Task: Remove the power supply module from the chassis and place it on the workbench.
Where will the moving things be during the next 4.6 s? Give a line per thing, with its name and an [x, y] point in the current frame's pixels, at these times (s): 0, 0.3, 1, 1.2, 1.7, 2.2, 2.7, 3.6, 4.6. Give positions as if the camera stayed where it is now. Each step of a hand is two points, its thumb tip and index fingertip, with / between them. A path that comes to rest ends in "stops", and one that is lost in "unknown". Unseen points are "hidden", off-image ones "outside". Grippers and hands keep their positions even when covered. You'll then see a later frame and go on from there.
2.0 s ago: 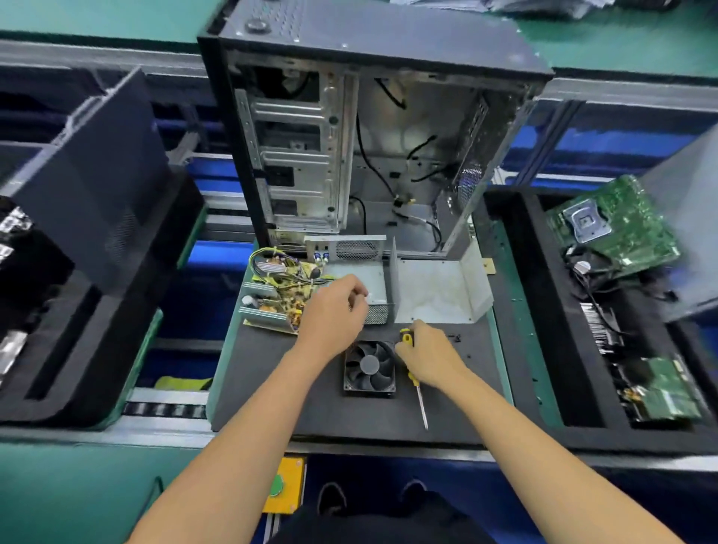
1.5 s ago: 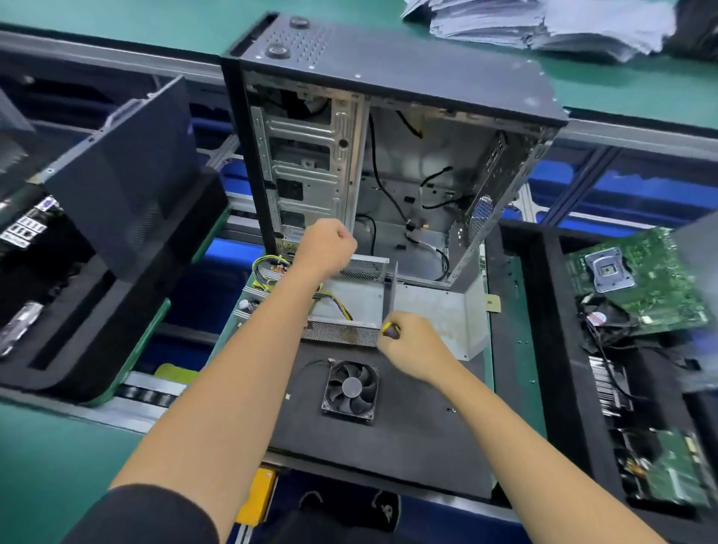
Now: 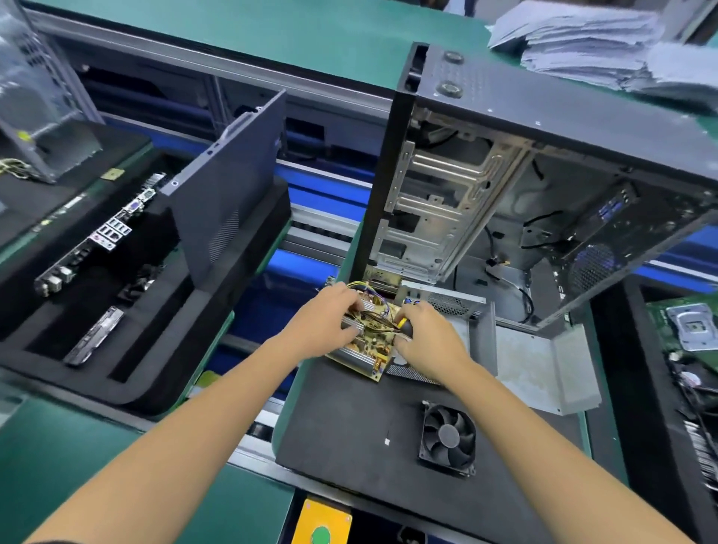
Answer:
yellow and black screwdriver: [403, 322] [437, 322] [496, 340] [495, 339] [506, 346] [504, 335] [515, 448] [553, 354] [431, 371]
black square cooling fan: [448, 437] [448, 437] [448, 437] [448, 437] [448, 437] [448, 437] [433, 444] [548, 366] [581, 376]
power supply circuit board with wires: [366, 333] [373, 338] [381, 337] [380, 337] [386, 341] [387, 343] [385, 345] [383, 346] [377, 343]
U-shaped metal power supply cover: [538, 368] [538, 368] [549, 362] [551, 362] [568, 366] [611, 374] [601, 379] stops
left hand: [360, 327]/[363, 307] [371, 341]/[385, 301] [383, 342]/[393, 316] [383, 340]/[387, 317] [403, 336]/[409, 320] [396, 334]/[399, 319] [388, 337]/[399, 320] [397, 335]/[399, 323] [370, 341]/[378, 324]
right hand: [396, 333]/[396, 321] [425, 326]/[432, 319] [496, 352]/[506, 355] [500, 353]/[509, 352] [513, 359]/[523, 362] [502, 337]/[510, 342] [438, 475]/[448, 407] [561, 399]/[552, 342] [452, 377]/[434, 369]

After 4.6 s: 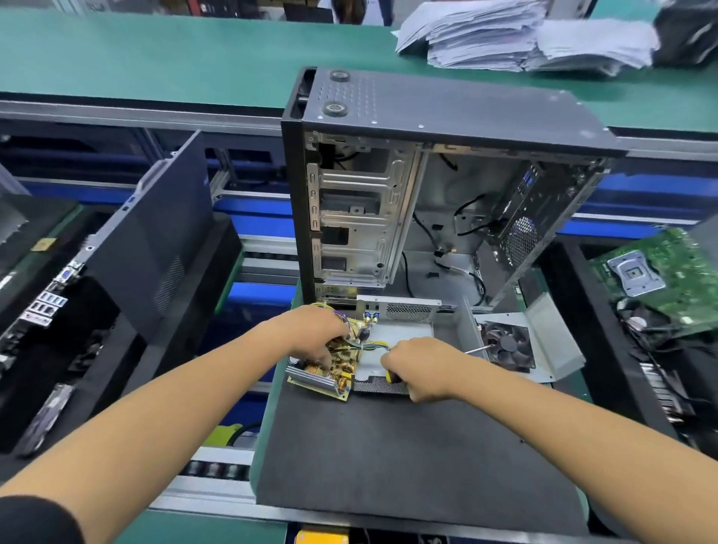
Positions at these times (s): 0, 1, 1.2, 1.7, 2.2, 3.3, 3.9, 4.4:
yellow and black screwdriver: [392, 375] [398, 386] [403, 388] [413, 394] [457, 334] [495, 366] [493, 358] [492, 349]
power supply circuit board with wires: [329, 361] [338, 367] [334, 365] [348, 358] [381, 356] [407, 368] [403, 363] [409, 367]
perforated metal power supply base: [399, 338] [411, 345] [409, 346] [400, 368] [407, 391] [421, 393] [405, 365] [405, 364]
left hand: [330, 358]/[335, 339] [314, 390]/[327, 359] [317, 374]/[328, 349] [350, 358]/[339, 333] [414, 336]/[380, 319] [446, 323]/[410, 329] [383, 292]/[380, 314] [360, 331]/[377, 325]
right hand: [411, 376]/[394, 372] [418, 383]/[400, 388] [423, 387]/[420, 388] [411, 415]/[402, 403] [465, 354]/[475, 351] [421, 313]/[426, 336] [431, 329]/[434, 338] [420, 325]/[439, 323]

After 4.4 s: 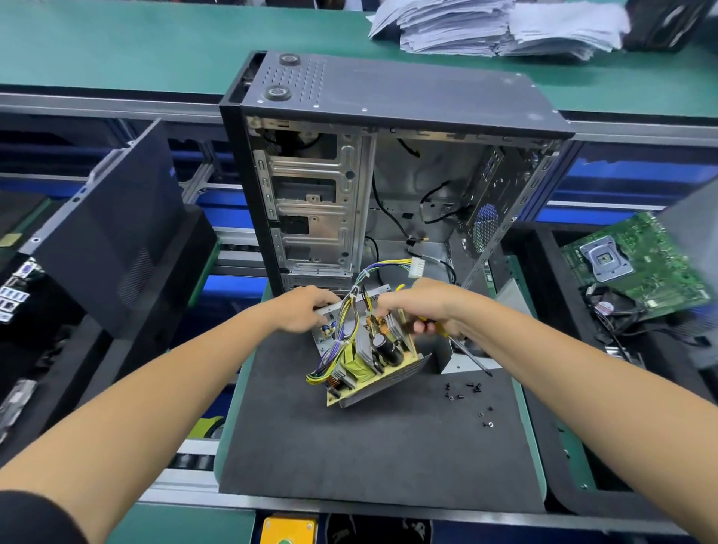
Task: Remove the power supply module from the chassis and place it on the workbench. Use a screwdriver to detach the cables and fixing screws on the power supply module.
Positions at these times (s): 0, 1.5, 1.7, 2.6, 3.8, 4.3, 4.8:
yellow and black screwdriver: [447, 334] hidden hidden hidden [405, 320] [369, 322] [387, 331]
power supply circuit board with wires: [366, 354] [369, 366] [370, 365] [363, 369] [338, 392] [338, 391] [354, 405]
perforated metal power supply base: [368, 352] [369, 356] [369, 355] [368, 354] [352, 385] [350, 390] [368, 408]
left hand: [323, 320]/[341, 314] [325, 325]/[349, 318] [326, 325]/[350, 318] [329, 321]/[349, 320] [373, 338]/[388, 332] [325, 327]/[294, 328] [369, 371]/[309, 371]
right hand: [376, 312]/[397, 311] [399, 330]/[406, 327] [402, 332]/[409, 332] [398, 348]/[411, 354] [400, 343]/[421, 336] [371, 333]/[375, 331] [395, 350]/[409, 348]

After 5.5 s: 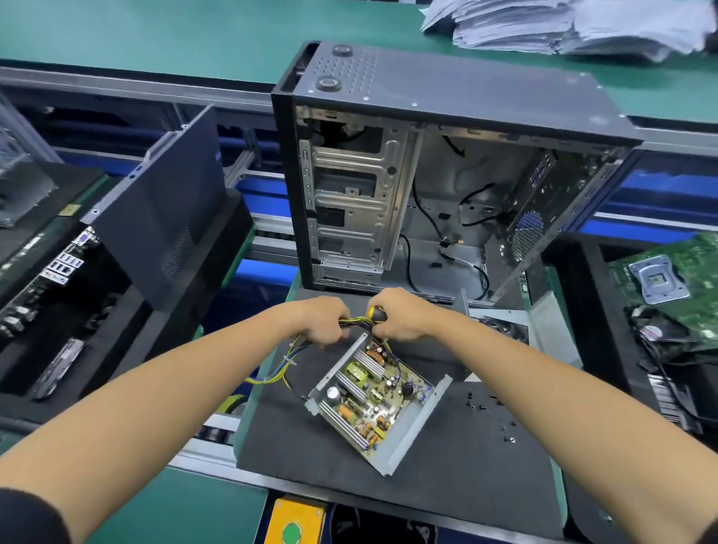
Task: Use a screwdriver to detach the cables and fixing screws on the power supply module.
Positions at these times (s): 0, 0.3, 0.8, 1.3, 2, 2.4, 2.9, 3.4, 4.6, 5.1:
yellow and black screwdriver: [376, 314] [388, 310] [390, 310] [394, 310] [407, 304] [413, 304] [398, 302] [400, 300] [478, 378] [478, 378]
power supply circuit board with wires: [371, 398] [367, 390] [367, 390] [366, 389] [370, 384] [370, 385] [372, 384] [371, 381] [406, 383] [406, 380]
perforated metal power supply base: [384, 404] [376, 398] [374, 399] [375, 398] [377, 393] [377, 393] [378, 394] [378, 392] [409, 392] [409, 390]
left hand: [337, 330]/[344, 336] [341, 322]/[354, 323] [305, 353]/[308, 341] [317, 307]/[326, 309] [379, 343]/[361, 341] [378, 341]/[357, 340] [380, 340]/[354, 333] [383, 338]/[361, 331] [407, 319]/[381, 329] [404, 312]/[381, 326]
right hand: [375, 330]/[380, 326] [386, 327]/[393, 321] [382, 324]/[389, 324] [383, 324]/[393, 320] [404, 321]/[413, 312] [409, 323]/[421, 322] [386, 317]/[410, 312] [391, 320]/[412, 320] [474, 390]/[486, 388] [485, 395]/[491, 393]

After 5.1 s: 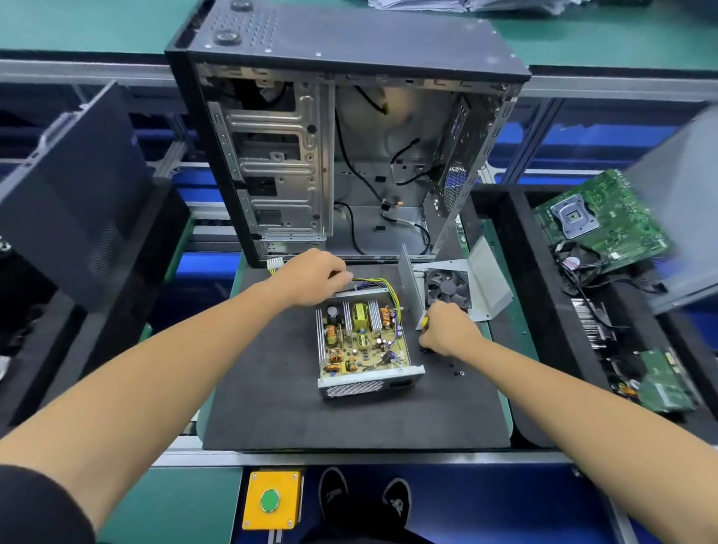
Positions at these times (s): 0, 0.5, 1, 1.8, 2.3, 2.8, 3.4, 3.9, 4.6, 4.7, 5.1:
yellow and black screwdriver: [425, 322] [434, 281] [430, 328] [439, 281] [392, 220] [324, 185] [286, 199] [287, 209] [294, 250] [296, 254] [300, 264]
small screw: hidden hidden hidden hidden [344, 260] [292, 238] [269, 242] [271, 250] hidden hidden hidden
left hand: [348, 271]/[328, 288] [369, 278]/[363, 288] [370, 290]/[364, 296] [387, 273]/[393, 278] [344, 257]/[342, 258] [290, 243]/[292, 247] [268, 243]/[268, 246] [270, 256]/[271, 258] [303, 305]/[300, 302] [305, 309]/[302, 309] [312, 311]/[307, 315]
right hand: [434, 337]/[437, 333] [429, 310]/[440, 313] [431, 335]/[433, 333] [392, 260]/[400, 272] [363, 226]/[365, 237] [323, 135]/[332, 166] [283, 153]/[293, 178] [285, 169]/[290, 191] [276, 258]/[287, 255] [276, 266]/[286, 263] [279, 283]/[289, 278]

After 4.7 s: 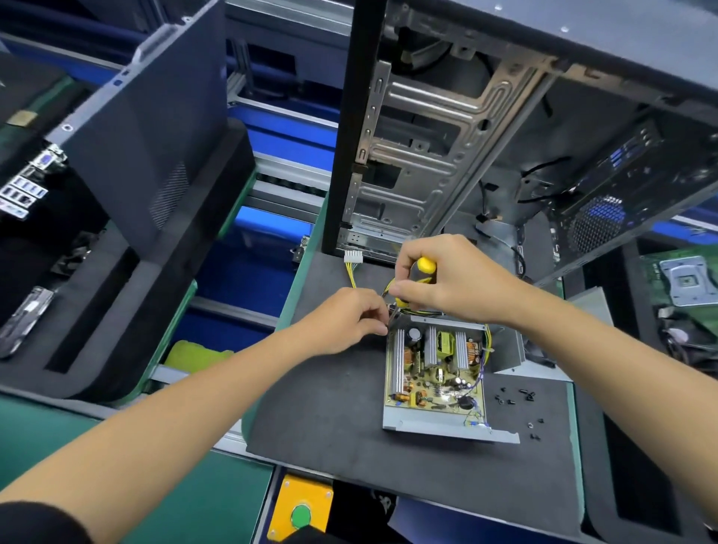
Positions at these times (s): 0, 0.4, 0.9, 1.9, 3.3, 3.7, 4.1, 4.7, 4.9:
yellow and black screwdriver: [418, 277] [414, 286] [414, 292] [416, 297] [399, 316] [404, 316] [403, 320] stops
left hand: [386, 326]/[384, 327] [390, 328]/[385, 331] [384, 330]/[380, 328] [388, 335]/[383, 328] [387, 334]/[383, 328] [387, 353]/[384, 327] [389, 399]/[388, 325] stops
right hand: [389, 285]/[403, 284] [382, 302]/[395, 299] [386, 305]/[398, 303] [391, 308]/[403, 308] [394, 304]/[403, 298] [404, 314]/[408, 304] [411, 320]/[401, 301] [415, 316]/[404, 303] [412, 304]/[414, 308]

